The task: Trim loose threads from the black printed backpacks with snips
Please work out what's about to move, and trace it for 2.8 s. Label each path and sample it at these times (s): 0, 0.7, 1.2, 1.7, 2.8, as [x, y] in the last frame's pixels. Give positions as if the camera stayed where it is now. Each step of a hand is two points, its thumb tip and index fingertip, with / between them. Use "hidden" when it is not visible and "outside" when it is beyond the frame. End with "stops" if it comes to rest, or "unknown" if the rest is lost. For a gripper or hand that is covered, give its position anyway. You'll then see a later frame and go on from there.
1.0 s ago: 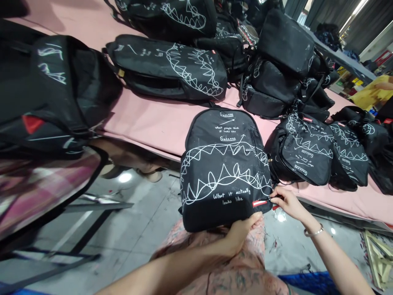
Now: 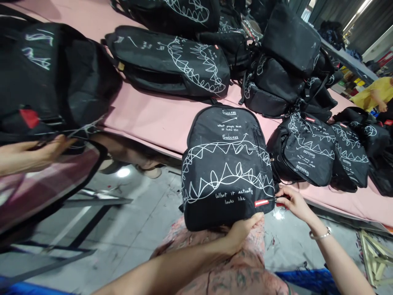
right hand: [277, 199]/[278, 199] [272, 198]/[272, 199] [271, 199]/[271, 199] stops

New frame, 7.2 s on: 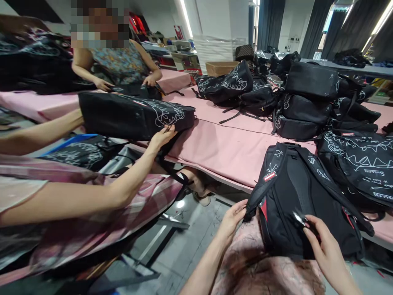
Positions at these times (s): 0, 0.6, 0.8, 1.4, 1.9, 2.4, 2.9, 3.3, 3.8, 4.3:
black thread snips with red ribbon: [302, 220] [279, 218] [280, 217] [281, 203] [280, 191] [267, 204] [264, 205] [265, 202] [260, 207] [267, 204]
left hand: [247, 210]/[247, 202] [265, 221]/[261, 206] [266, 223]/[261, 207] [263, 217]/[261, 207] [254, 210]/[256, 204] [256, 211]/[259, 207] [259, 212]/[262, 208] [258, 211]/[261, 208] [254, 248]/[239, 219] unknown
right hand: [307, 231]/[305, 220] [287, 224]/[280, 211] [287, 223]/[279, 211] [274, 206]/[273, 204] [273, 194]/[272, 190] [275, 208]/[271, 206] [273, 208]/[269, 207] [274, 207]/[270, 203] [256, 210]/[253, 201] [266, 209]/[265, 200]

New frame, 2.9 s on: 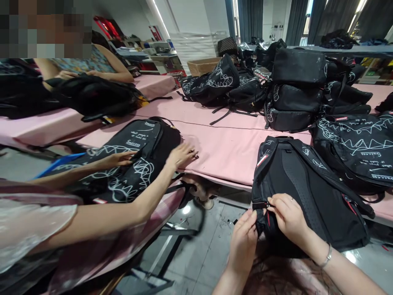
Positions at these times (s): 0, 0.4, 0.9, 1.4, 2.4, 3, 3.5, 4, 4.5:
black thread snips with red ribbon: [263, 204] [264, 202] [259, 206] [266, 202] [269, 238] [270, 233] [264, 235] [265, 236] [288, 217]
left hand: [258, 213]/[261, 208] [257, 212]/[260, 208] [256, 251]/[240, 221] unknown
right hand: [272, 207]/[268, 206] [273, 205]/[269, 201] [256, 211]/[252, 201] [265, 208]/[264, 199] [274, 240]/[265, 238] [280, 237]/[274, 231] [276, 234]/[267, 231] [276, 235]/[268, 235] [284, 219]/[278, 216]

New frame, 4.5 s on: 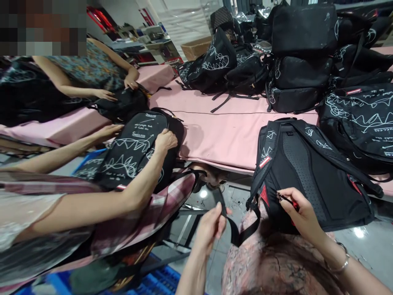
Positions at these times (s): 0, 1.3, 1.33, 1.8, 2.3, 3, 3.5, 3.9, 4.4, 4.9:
black thread snips with red ribbon: [286, 198] [265, 194] [265, 194] [262, 197] [266, 197] [272, 204] stops
left hand: [221, 205]/[226, 217] [247, 177]/[247, 174] [247, 178]/[244, 174] [249, 195]/[252, 191] [244, 191]/[248, 202] [264, 207]/[260, 207] [265, 207]/[262, 208] [265, 209]/[262, 212] stops
right hand: [282, 200]/[277, 197] [259, 196]/[257, 191] [258, 196]/[256, 193] [256, 197]/[253, 201] [256, 201]/[259, 200] [281, 207]/[275, 207] [282, 204]/[275, 207] [282, 200]/[279, 203] [281, 199]/[279, 200] [277, 199]/[277, 200]

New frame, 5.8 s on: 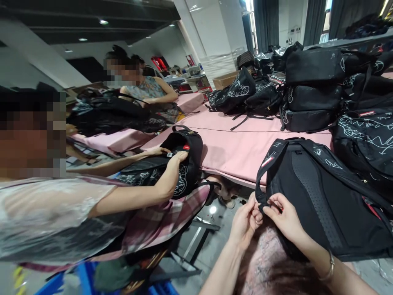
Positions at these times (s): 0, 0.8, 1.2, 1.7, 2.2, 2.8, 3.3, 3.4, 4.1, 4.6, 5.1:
black backpack with white print: [321, 201] [324, 207] [323, 207] [318, 205] [317, 202] [314, 194] [314, 198] [315, 197] [310, 198] stops
black thread snips with red ribbon: [274, 206] [278, 205] [276, 206] [274, 204] [276, 216] [269, 207] [280, 212] [279, 211] [271, 209] [269, 213] [270, 214]
left hand: [257, 199]/[256, 209] [255, 212]/[258, 204] [260, 211]/[261, 211] [254, 209]/[255, 209] [256, 208]/[258, 208] [256, 208]/[257, 208] [261, 215]/[259, 212] [258, 213]/[258, 215] [242, 209]/[242, 212] [254, 221]/[254, 208] [230, 207]/[234, 221]
right hand: [264, 207]/[268, 206] [268, 208]/[272, 210] [266, 209]/[273, 213] [268, 207]/[269, 206] [278, 219]/[276, 209] [276, 215]/[274, 209] [267, 222]/[270, 220] [266, 222]/[269, 219] [259, 216]/[263, 216] [257, 218]/[262, 220] [257, 218]/[263, 222]

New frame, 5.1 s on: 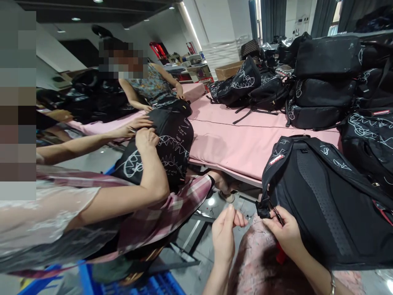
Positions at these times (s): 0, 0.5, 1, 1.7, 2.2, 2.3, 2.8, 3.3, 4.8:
black backpack with white print: [324, 203] [324, 205] [324, 206] [324, 203] [328, 208] [329, 206] [305, 203] [299, 198] [286, 188]
black thread snips with red ribbon: [278, 216] [279, 215] [277, 214] [280, 214] [302, 190] [311, 193] [289, 196] [286, 196] [283, 191]
left hand: [236, 207]/[241, 222] [260, 218]/[257, 210] [253, 214]/[254, 220] [254, 213]/[256, 222] [275, 168]/[276, 171] [282, 180]/[281, 178] [272, 201]/[271, 194] [271, 199]/[273, 195] [267, 200]/[270, 194]
right hand: [264, 219]/[270, 223] [265, 220]/[269, 221] [269, 217]/[269, 214] [276, 217]/[273, 216] [303, 193]/[298, 191] [308, 194]/[304, 191] [286, 197]/[287, 198] [281, 196]/[283, 197] [281, 194]/[281, 192]

